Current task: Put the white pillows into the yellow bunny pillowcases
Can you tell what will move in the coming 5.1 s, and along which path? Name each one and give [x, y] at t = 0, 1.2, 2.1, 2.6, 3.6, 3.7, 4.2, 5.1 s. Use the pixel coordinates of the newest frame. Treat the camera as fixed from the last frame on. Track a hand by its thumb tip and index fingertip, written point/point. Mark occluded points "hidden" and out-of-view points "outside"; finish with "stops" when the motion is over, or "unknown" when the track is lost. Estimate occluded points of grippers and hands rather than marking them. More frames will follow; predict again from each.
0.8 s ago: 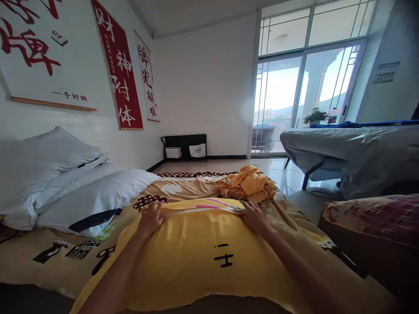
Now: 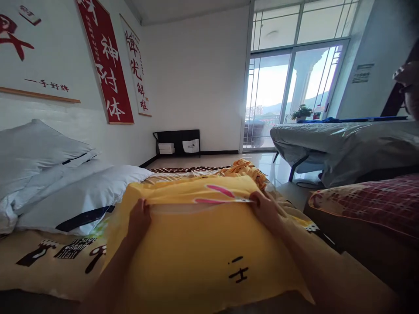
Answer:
pillow in yellow bunny pillowcase: [200, 235] [184, 238] [193, 233] [190, 230] [188, 235] [193, 236] [187, 232] [202, 218]
left hand: [147, 204]/[149, 203] [134, 242]/[135, 253] [139, 220]/[141, 232] [139, 216]/[139, 230] [139, 220]/[138, 233] [141, 220]/[137, 235] [139, 221]/[139, 233] [204, 213]/[203, 217]
right hand: [250, 202]/[250, 202] [206, 212]/[201, 209] [240, 211]/[239, 218] [241, 210]/[238, 215] [142, 259]/[138, 244] [146, 263]/[142, 247] [207, 221]/[205, 223] [249, 206]/[246, 206]

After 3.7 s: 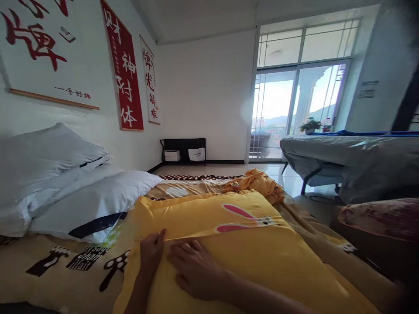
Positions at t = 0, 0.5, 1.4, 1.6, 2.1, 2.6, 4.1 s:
pillow in yellow bunny pillowcase: [223, 251] [214, 246] [228, 232] [222, 231] stops
left hand: [164, 230]/[159, 247] [161, 231]/[160, 244] [233, 225]/[231, 230] [282, 237]/[281, 238] [275, 229]/[272, 230] [272, 223]/[270, 225] [273, 218]/[270, 224]
right hand: [176, 281]/[169, 262] [237, 234]/[234, 237] [276, 221]/[271, 220] [278, 221]/[273, 221] [280, 223]/[274, 221] [276, 219]/[273, 221] [274, 220]/[274, 226]

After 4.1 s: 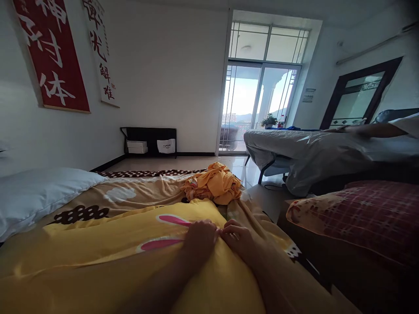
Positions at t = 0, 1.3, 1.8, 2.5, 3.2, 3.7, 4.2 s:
pillow in yellow bunny pillowcase: [151, 257] [150, 260] [150, 260] [144, 273] [154, 273] [130, 285] [138, 276]
left hand: [218, 230]/[215, 236] [213, 228]/[214, 234] [209, 229]/[210, 234] [164, 239]/[165, 248] [80, 268]/[80, 280] [58, 280]/[67, 284] [53, 285]/[63, 286]
right hand: [220, 231]/[220, 238] [219, 232]/[221, 237] [221, 232]/[222, 238] [222, 232]/[223, 238] [222, 233]/[222, 239] [204, 235]/[199, 231] [60, 284]/[61, 280]

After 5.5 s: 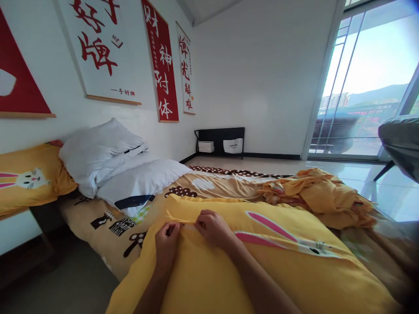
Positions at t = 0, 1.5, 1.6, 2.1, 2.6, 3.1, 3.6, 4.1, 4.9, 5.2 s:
pillow in yellow bunny pillowcase: [242, 257] [233, 256] [233, 255] stops
left hand: [180, 223]/[180, 228] [169, 230]/[169, 218] [171, 228]/[173, 217] [178, 225]/[183, 219] [178, 222]/[181, 221] [178, 222]/[180, 222] [179, 227]/[179, 223] [184, 226]/[183, 228] stops
right hand: [197, 224]/[199, 231] [185, 229]/[186, 228] [186, 230]/[187, 228] [186, 229]/[188, 227] [182, 229]/[185, 227] [188, 225]/[187, 226] [188, 223]/[186, 227] [187, 221]/[184, 228] [189, 225]/[185, 226] [188, 226]/[182, 227]

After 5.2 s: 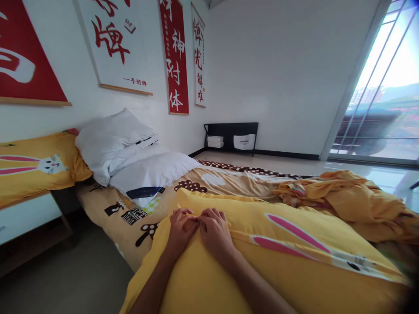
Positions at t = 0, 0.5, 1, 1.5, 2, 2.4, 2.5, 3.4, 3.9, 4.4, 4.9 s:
left hand: [197, 222]/[196, 221] [191, 220]/[193, 221] [197, 224]/[196, 224] [194, 224]/[195, 223] [192, 222]/[191, 222] [193, 223]/[192, 223] [193, 223]/[191, 224] [185, 221]/[185, 225] [186, 220]/[186, 225] [186, 221]/[185, 222] [187, 221]/[187, 221]

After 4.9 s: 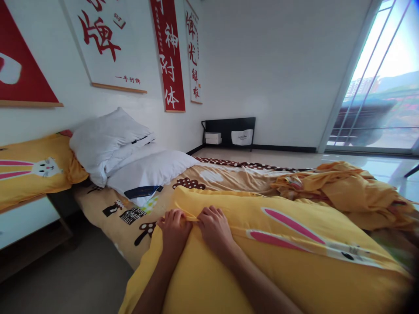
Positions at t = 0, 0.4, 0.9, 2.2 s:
pillow in yellow bunny pillowcase: [247, 251] [247, 250] [255, 268] [250, 251]
left hand: [184, 218]/[184, 219] [183, 218]/[184, 218] [185, 220]/[190, 213] [222, 206]/[223, 200]
right hand: [199, 220]/[199, 224] [200, 221]/[199, 224] [241, 225]/[238, 224] [266, 212]/[262, 204]

